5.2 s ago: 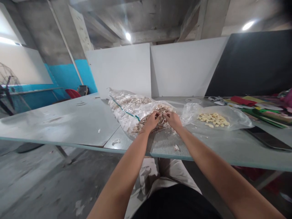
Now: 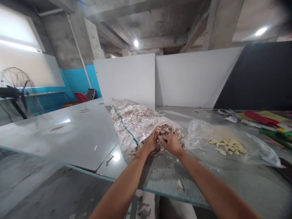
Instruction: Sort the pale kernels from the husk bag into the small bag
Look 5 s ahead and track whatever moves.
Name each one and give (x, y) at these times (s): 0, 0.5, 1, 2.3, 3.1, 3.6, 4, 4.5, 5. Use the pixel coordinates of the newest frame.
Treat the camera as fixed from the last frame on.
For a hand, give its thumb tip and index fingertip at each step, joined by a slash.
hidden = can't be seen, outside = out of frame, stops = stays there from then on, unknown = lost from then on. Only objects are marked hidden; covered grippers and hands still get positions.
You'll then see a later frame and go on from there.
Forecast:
right hand: (160, 137)/(164, 145) (158, 140)/(164, 148) (160, 136)/(164, 143) (163, 135)/(160, 132) (163, 135)/(160, 132) (163, 136)/(160, 135) (164, 138)/(164, 140) stops

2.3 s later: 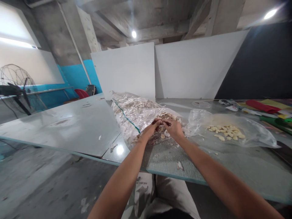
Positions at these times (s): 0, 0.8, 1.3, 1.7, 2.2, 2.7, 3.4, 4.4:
right hand: (164, 123)/(161, 121) (163, 123)/(160, 121) (163, 124)/(161, 123) (165, 126)/(164, 128) (165, 127)/(165, 128) (164, 126)/(163, 129) (164, 126)/(164, 129) (165, 125)/(165, 128)

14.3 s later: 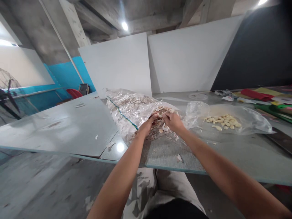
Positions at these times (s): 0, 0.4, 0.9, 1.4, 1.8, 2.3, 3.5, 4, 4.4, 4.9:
pale kernel: (160, 116) (160, 116) (160, 117) (160, 117) (160, 117) (158, 117) (161, 117) (202, 127) hidden hidden
left hand: (156, 115)/(159, 115) (158, 117)/(159, 116) (160, 117)/(160, 116) (159, 118)/(159, 117) (160, 119)/(159, 117) (158, 116)/(157, 115) (161, 118)/(159, 117) (161, 119)/(161, 125) (163, 130)/(163, 128) (159, 123)/(161, 119)
right hand: (164, 116)/(163, 119) (161, 116)/(158, 115) (162, 116)/(159, 115) (162, 117)/(159, 117) (163, 118)/(160, 117) (166, 116)/(165, 116) (161, 115)/(161, 116) (193, 119)/(193, 119) unknown

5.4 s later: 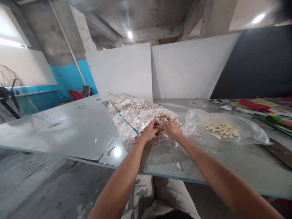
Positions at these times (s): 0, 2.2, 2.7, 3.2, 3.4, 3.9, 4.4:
left hand: (164, 128)/(161, 127) (152, 119)/(151, 118) unknown
right hand: (161, 122)/(162, 129) (153, 137)/(153, 135) (160, 138)/(159, 139) (162, 125)/(158, 124) (162, 123)/(162, 127) (162, 124)/(162, 128) (161, 126)/(158, 121)

